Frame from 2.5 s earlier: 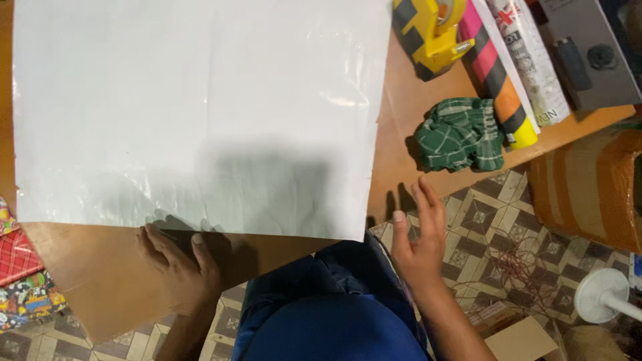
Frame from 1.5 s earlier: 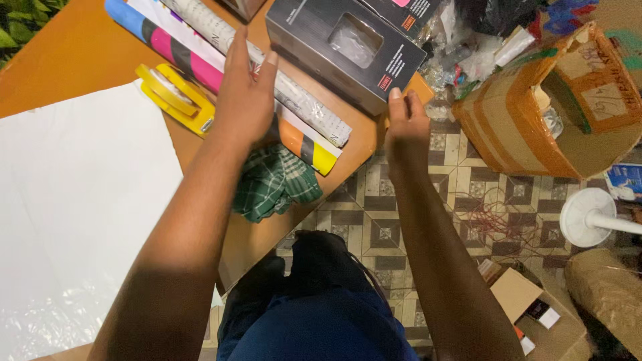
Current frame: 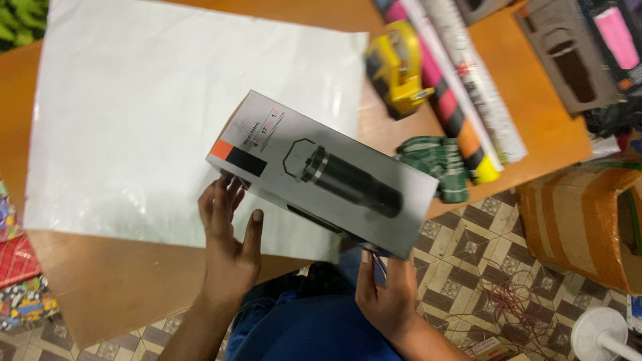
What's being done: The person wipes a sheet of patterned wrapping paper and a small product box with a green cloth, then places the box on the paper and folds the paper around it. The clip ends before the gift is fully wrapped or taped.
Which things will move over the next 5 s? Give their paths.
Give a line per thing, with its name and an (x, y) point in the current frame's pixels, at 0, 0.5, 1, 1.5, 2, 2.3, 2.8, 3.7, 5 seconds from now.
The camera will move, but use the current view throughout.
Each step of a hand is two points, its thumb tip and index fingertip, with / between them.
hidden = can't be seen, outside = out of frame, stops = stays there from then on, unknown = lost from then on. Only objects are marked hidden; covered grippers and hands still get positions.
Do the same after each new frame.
grey and black tumbler product box: (321, 175) (226, 148) (232, 169) (238, 186) (254, 190) (266, 183) (258, 190) (264, 189) (240, 196)
green checked cloth: (436, 165) (436, 165) (436, 165) (433, 162) (373, 164) (172, 216) (234, 178) (313, 137) (348, 175)
left hand: (259, 209)/(225, 168) (187, 182)/(163, 151) (171, 201)/(125, 137) (219, 235)/(188, 198) (229, 252)/(174, 189) (221, 238)/(199, 201) (228, 246)/(186, 197) (235, 246)/(191, 195) (224, 266)/(158, 208)
right hand: (368, 254)/(375, 239) (277, 219)/(288, 197) (360, 206)/(378, 181) (408, 182)/(434, 165) (364, 189)/(386, 162) (181, 248)/(161, 209) (241, 214)/(230, 174) (299, 162)/(302, 128) (327, 198)/(339, 164)

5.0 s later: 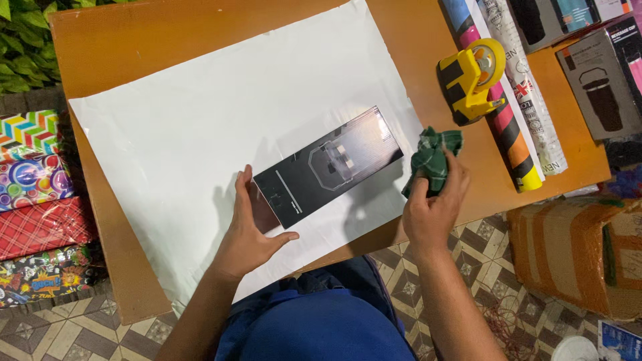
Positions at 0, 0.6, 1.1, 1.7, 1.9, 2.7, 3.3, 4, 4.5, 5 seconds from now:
grey and black tumbler product box: (327, 168) (335, 169) (331, 171) (330, 173) (332, 173) (317, 150) (333, 142) (336, 148) (337, 142) (332, 154)
green checked cloth: (433, 160) (403, 125) (385, 124) (374, 125) (386, 128) (403, 140) (286, 189) (299, 160) (292, 168) (401, 102)
left hand: (299, 236)/(241, 170) (302, 224)/(257, 168) (300, 225)/(256, 169) (301, 223)/(257, 169) (302, 224)/(262, 168) (286, 207)/(266, 179) (311, 220)/(303, 186) (313, 222)/(270, 176) (310, 222)/(271, 175) (311, 221)/(264, 175)
right hand: (415, 178)/(434, 148) (389, 141)/(403, 123) (374, 147)/(384, 125) (364, 153)/(372, 128) (373, 154)/(387, 131) (398, 146)/(415, 130) (298, 229)/(293, 198) (323, 179)/(313, 155) (311, 199)/(299, 170) (388, 126)/(402, 101)

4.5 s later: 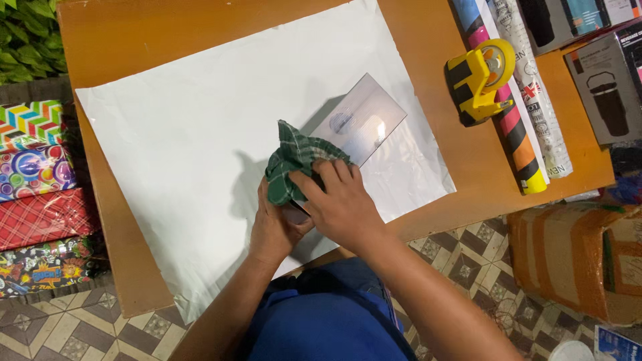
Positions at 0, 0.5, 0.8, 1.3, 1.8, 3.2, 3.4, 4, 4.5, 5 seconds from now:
grey and black tumbler product box: (343, 138) (337, 150) (338, 145) (330, 147) (342, 141) (342, 146) (330, 180) (285, 183) (296, 151) (269, 163)
green checked cloth: (299, 162) (410, 98) (318, 143) (419, 122) (288, 189) (425, 103) (417, 117) (296, 137) (262, 202) (282, 182)
left hand: (314, 219)/(276, 170) (314, 217)/(269, 170) (314, 216)/(265, 169) (302, 217)/(305, 198) (320, 220)/(307, 184) (329, 215)/(279, 157) (340, 229)/(294, 135) (301, 253)/(242, 129) (305, 231)/(248, 141) (307, 234)/(251, 142)
right hand: (316, 194)/(306, 165) (396, 122)/(411, 97) (333, 172)/(325, 145) (416, 140)/(430, 117) (307, 217)/(293, 193) (429, 106)/(442, 91) (433, 113)/(430, 102) (311, 184)/(304, 137) (286, 224)/(257, 181) (313, 214)/(290, 172)

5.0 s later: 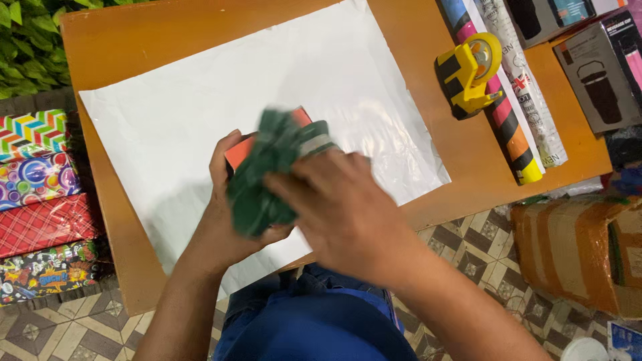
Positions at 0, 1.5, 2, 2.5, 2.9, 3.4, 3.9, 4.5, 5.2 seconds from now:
grey and black tumbler product box: (263, 155) (305, 160) (425, 178) (435, 115) (414, 48) stops
green checked cloth: (273, 170) (398, 156) (396, 164) (395, 173) (395, 173) (357, 103) (340, 111) (272, 224) (237, 179)
left hand: (300, 223)/(244, 133) (320, 193)/(233, 133) (408, 178)/(354, 141) (365, 192)/(326, 166) (263, 234)/(213, 222) (245, 238)/(202, 220) (230, 244)/(196, 221) (230, 257)/(200, 236) (250, 200)/(245, 178)
right hand: (303, 200)/(278, 157) (408, 173)/(414, 147) (500, 236)/(480, 181) (469, 171)/(502, 126) (405, 112)/(442, 73) (357, 130)/(358, 102) (347, 123)/(345, 106) (293, 221)/(283, 211) (339, 170)/(339, 137)

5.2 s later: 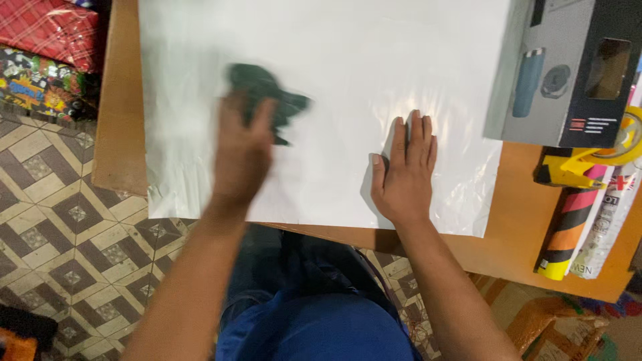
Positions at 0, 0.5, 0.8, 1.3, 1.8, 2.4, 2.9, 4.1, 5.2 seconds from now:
green checked cloth: (263, 98) (335, 169) (332, 192) (344, 154) (321, 134) outside (281, 50) (383, 135) (355, 118)
left hand: (264, 131)/(272, 103) (312, 180)/(310, 143) (270, 172)/(253, 128) (233, 176)/(205, 135) (233, 178)/(205, 135) (233, 176)/(204, 133) (233, 179)/(207, 136) (227, 182)/(199, 139) (329, 185)/(317, 126)
right hand: (379, 155)/(403, 119) (375, 175)/(391, 130) (351, 198)/(348, 162) (345, 172)/(354, 140) (349, 151)/(328, 117) (361, 27)/(364, 9) (293, 85)/(279, 45) (386, 153)/(380, 130) (398, 166)/(414, 124)

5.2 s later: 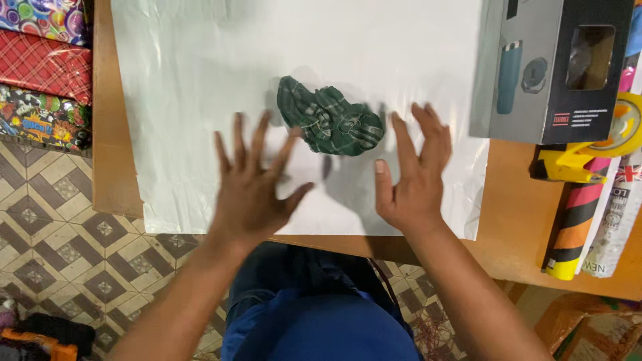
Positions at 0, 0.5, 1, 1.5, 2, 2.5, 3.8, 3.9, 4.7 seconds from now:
grey and black tumbler product box: (560, 70) (560, 70) (560, 70) (560, 70) (560, 70) (545, 57) (358, 91) stops
green checked cloth: (331, 118) (253, 52) (121, 100) (457, 240) (527, 237) stops
left hand: (312, 187)/(294, 129) (280, 91)/(299, 63) (117, 93)/(112, 70) (413, 270)/(414, 213) (274, 196)/(247, 157) (277, 198)/(250, 156) (275, 201)/(249, 160) (274, 204)/(249, 163) (204, 157)/(142, 108)
right hand: (379, 163)/(391, 119) (398, 193)/(412, 159) (407, 195)/(426, 158) (450, 235)/(460, 210) (520, 215)/(584, 206) (519, 121)/(616, 70) (365, 178)/(439, 122) (414, 196)/(447, 164) (431, 206)/(492, 199)

